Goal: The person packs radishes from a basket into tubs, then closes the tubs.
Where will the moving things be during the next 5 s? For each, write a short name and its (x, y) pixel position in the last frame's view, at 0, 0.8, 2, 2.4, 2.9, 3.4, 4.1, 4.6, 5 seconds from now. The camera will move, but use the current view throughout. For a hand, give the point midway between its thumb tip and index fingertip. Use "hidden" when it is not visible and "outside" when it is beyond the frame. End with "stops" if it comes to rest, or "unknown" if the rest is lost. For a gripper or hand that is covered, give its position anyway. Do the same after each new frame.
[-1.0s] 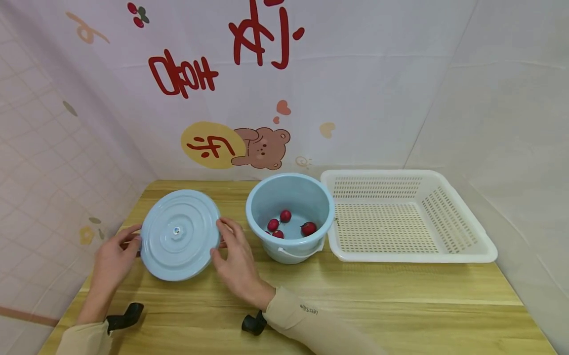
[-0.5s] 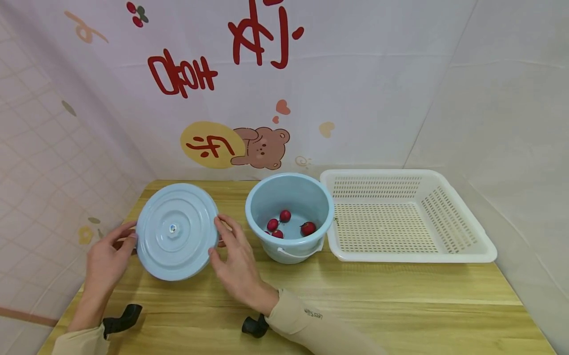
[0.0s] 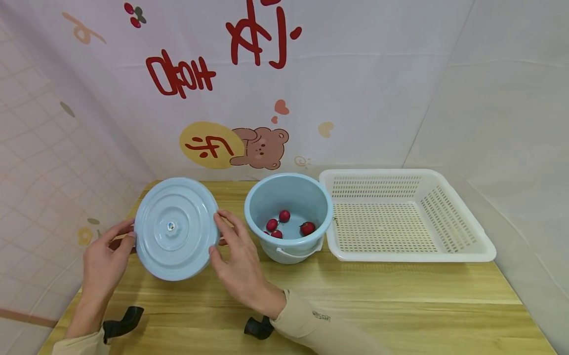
light blue bucket lid: (176, 229) (188, 223) (217, 218) (228, 217) (244, 212) (255, 210) (271, 206) (281, 203) (285, 201)
left hand: (131, 226) (140, 222) (165, 220) (175, 220) (190, 215) (201, 212) (221, 210) (231, 207) (236, 205)
right hand: (210, 233) (228, 228) (265, 222) (279, 218) (296, 213) (308, 209) (323, 206) (331, 202) (334, 200)

